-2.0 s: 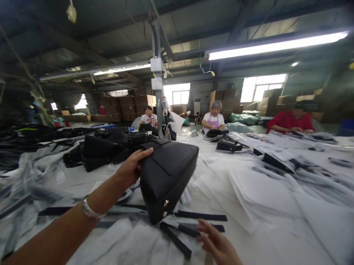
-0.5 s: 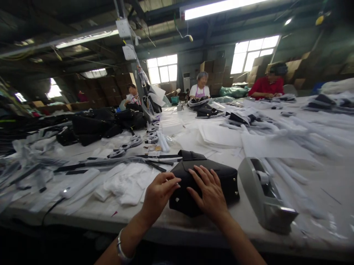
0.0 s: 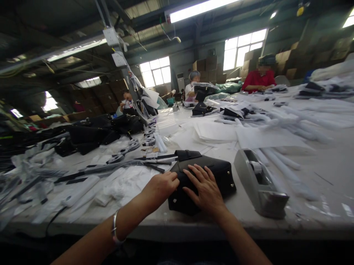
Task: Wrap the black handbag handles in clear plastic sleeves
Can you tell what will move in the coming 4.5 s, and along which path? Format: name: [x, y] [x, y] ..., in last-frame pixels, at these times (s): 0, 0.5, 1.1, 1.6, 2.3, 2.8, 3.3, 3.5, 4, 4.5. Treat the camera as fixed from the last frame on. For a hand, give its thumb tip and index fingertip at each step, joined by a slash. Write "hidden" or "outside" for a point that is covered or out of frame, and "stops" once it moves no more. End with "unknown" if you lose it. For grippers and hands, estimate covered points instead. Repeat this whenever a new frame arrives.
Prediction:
left hand: [174, 186]/[175, 187] [165, 194]/[168, 194] [177, 202]/[176, 205] [171, 207]/[171, 214] [188, 201]/[187, 203] unknown

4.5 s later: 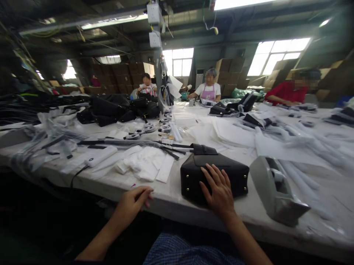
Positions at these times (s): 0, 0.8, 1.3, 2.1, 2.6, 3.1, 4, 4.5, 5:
black handbag: [213, 177] [231, 171] [228, 175] [224, 182] [228, 186] [239, 189] [226, 185] [234, 189] [228, 191]
left hand: [152, 190]/[154, 192] [243, 192]/[243, 165] [204, 149]/[209, 144] [213, 196]/[220, 195] [215, 207]/[217, 208] [214, 211]/[213, 215] [252, 198]/[266, 189] [255, 197]/[273, 199] [241, 188]/[254, 180]
right hand: [203, 181]/[202, 168] [239, 194]/[262, 180] unknown

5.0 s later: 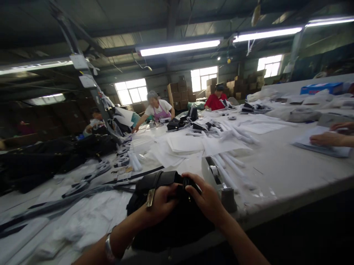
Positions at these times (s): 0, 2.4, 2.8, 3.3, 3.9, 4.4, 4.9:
black handbag: [169, 212] [166, 204] stops
black strap in clear plastic sleeve: hidden [120, 155] [138, 165] [142, 162] [141, 161] [147, 164] [146, 164]
left hand: [179, 202]/[189, 189] [117, 153]/[121, 156] [138, 160]/[140, 165] [137, 160]/[139, 164] [144, 155]/[147, 161] [147, 154]/[153, 168] [148, 169]/[147, 169]
right hand: [188, 187]/[184, 175] [176, 163]/[178, 159] [157, 144]/[157, 148] [174, 140]/[175, 140] [158, 146]/[159, 148] [158, 151]/[162, 154] [171, 153]/[171, 151]

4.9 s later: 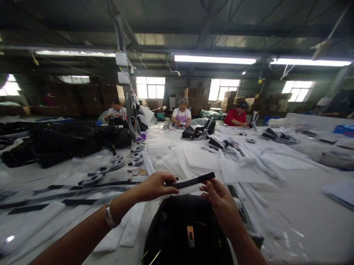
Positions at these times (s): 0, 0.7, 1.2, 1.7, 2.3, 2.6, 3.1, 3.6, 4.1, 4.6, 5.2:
black handbag: [185, 232] [185, 232] [185, 232] [185, 232] [185, 232] [185, 232] [185, 232] [192, 243] [191, 241] stops
black strap in clear plastic sleeve: [177, 185] [183, 191] [185, 188] [183, 194] [183, 196] [183, 199] [184, 205] [185, 205] [185, 201] [184, 203] [187, 203]
left hand: [179, 192]/[176, 190] [167, 204]/[164, 198] [157, 200]/[156, 193] [156, 205]/[156, 199] [174, 201]/[169, 204] [186, 202]/[188, 198] [219, 206]/[216, 200] [219, 216]/[218, 208] [211, 216]/[209, 209] [219, 223]/[218, 215] [220, 218]/[218, 216]
right hand: [209, 184]/[204, 178] [251, 181]/[248, 179] [262, 183]/[260, 181] [259, 186]/[257, 185] [248, 185]/[245, 184] [232, 190]/[227, 189] [228, 198]/[220, 195] [223, 234]/[223, 210] [220, 228]/[219, 218] [216, 229]/[216, 217] [219, 230]/[219, 218]

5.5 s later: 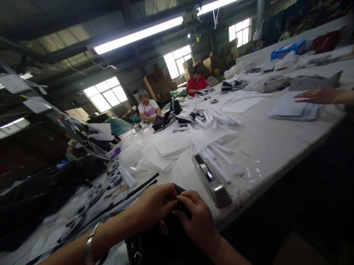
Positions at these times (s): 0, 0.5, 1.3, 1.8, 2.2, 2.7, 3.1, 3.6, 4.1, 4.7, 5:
black handbag: [166, 232] [168, 231] [166, 232] [167, 229] [170, 231] [172, 233] [173, 238] [171, 236] [170, 231] [173, 235] [174, 236]
black strap in clear plastic sleeve: [138, 208] [139, 206] [134, 206] [132, 207] [130, 209] [127, 211] [127, 213] [130, 212] [129, 212] [134, 209] [137, 209]
left hand: [176, 202]/[176, 201] [175, 202]/[175, 200] [177, 205]/[180, 205] [173, 200]/[169, 208] [175, 203]/[171, 212] [182, 219]/[181, 205] [183, 222]/[184, 209] [180, 221]/[181, 210] [178, 217]/[179, 208] [180, 219]/[180, 205] [181, 206]/[177, 197]
right hand: [180, 209]/[175, 200] [182, 208]/[178, 199] [179, 212]/[176, 202] [178, 210]/[176, 199] [179, 210]/[176, 201] [185, 213]/[182, 207] [186, 208]/[186, 211] [209, 208]/[209, 215] [223, 206]/[220, 206] [187, 215]/[189, 209] [188, 212]/[186, 208]

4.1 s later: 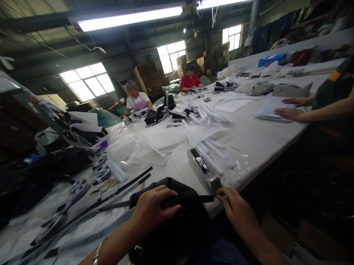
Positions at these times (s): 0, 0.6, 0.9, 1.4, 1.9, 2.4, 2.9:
black handbag: [169, 221] [174, 223] stops
black strap in clear plastic sleeve: [127, 204] [133, 201] [136, 200] [138, 198] stops
left hand: [178, 206]/[178, 198] [181, 207]/[180, 195] [182, 196]/[176, 187] [183, 194]/[178, 191] [184, 196]/[180, 194] [179, 199]/[176, 196] [180, 200]/[177, 194]
right hand: [219, 195]/[215, 195] [187, 204]/[188, 198] [188, 200]/[185, 198] [189, 197]/[187, 196] [190, 199]/[188, 197] [189, 200]/[191, 202] [188, 200]/[191, 202]

